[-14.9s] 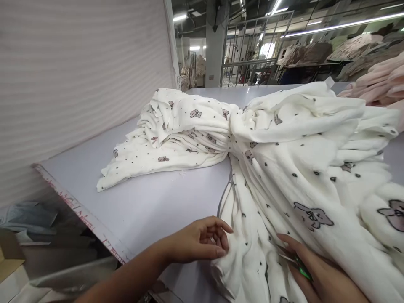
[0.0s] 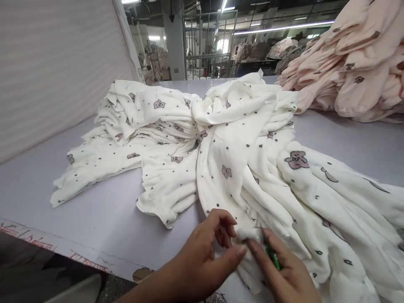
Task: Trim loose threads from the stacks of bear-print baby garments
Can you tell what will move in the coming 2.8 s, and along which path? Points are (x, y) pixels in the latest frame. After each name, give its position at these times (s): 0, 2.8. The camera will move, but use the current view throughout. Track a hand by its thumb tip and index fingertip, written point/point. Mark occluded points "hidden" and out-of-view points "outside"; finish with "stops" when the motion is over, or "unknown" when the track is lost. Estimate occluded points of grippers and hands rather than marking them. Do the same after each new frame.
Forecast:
white bear-print garment: (230, 202) (221, 204)
left hand: (249, 260)/(241, 237) (218, 246)/(228, 248)

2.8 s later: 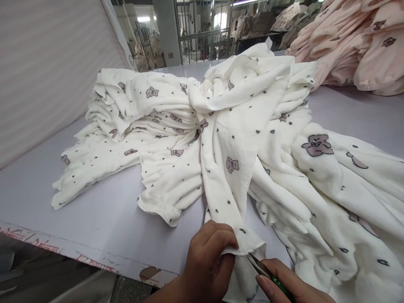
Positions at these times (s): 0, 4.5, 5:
left hand: (227, 249)/(239, 253) (257, 225)/(254, 229) (230, 225)/(238, 227)

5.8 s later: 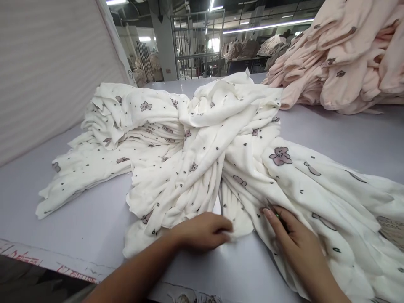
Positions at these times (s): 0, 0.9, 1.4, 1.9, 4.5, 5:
green thread snips: (276, 215) (265, 220) (270, 238) (264, 231) hidden (301, 239)
white bear-print garment: (235, 210) (229, 215) (228, 219) (226, 217) (195, 194) (189, 212)
left hand: (229, 237)/(229, 240) (246, 257)/(234, 228) (222, 210)/(220, 224) (238, 234)/(237, 232) (180, 210)/(168, 219) outside
right hand: (263, 213)/(262, 212) (245, 214)/(243, 218) (250, 231)/(253, 223) (246, 229)/(246, 233) unknown

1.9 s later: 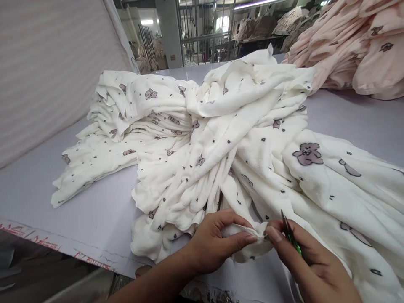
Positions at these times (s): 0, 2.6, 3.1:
green thread snips: (290, 235) hidden (333, 246)
white bear-print garment: (244, 217) (205, 189) (199, 208)
left hand: (258, 236)/(256, 233) (190, 205)/(177, 213) outside

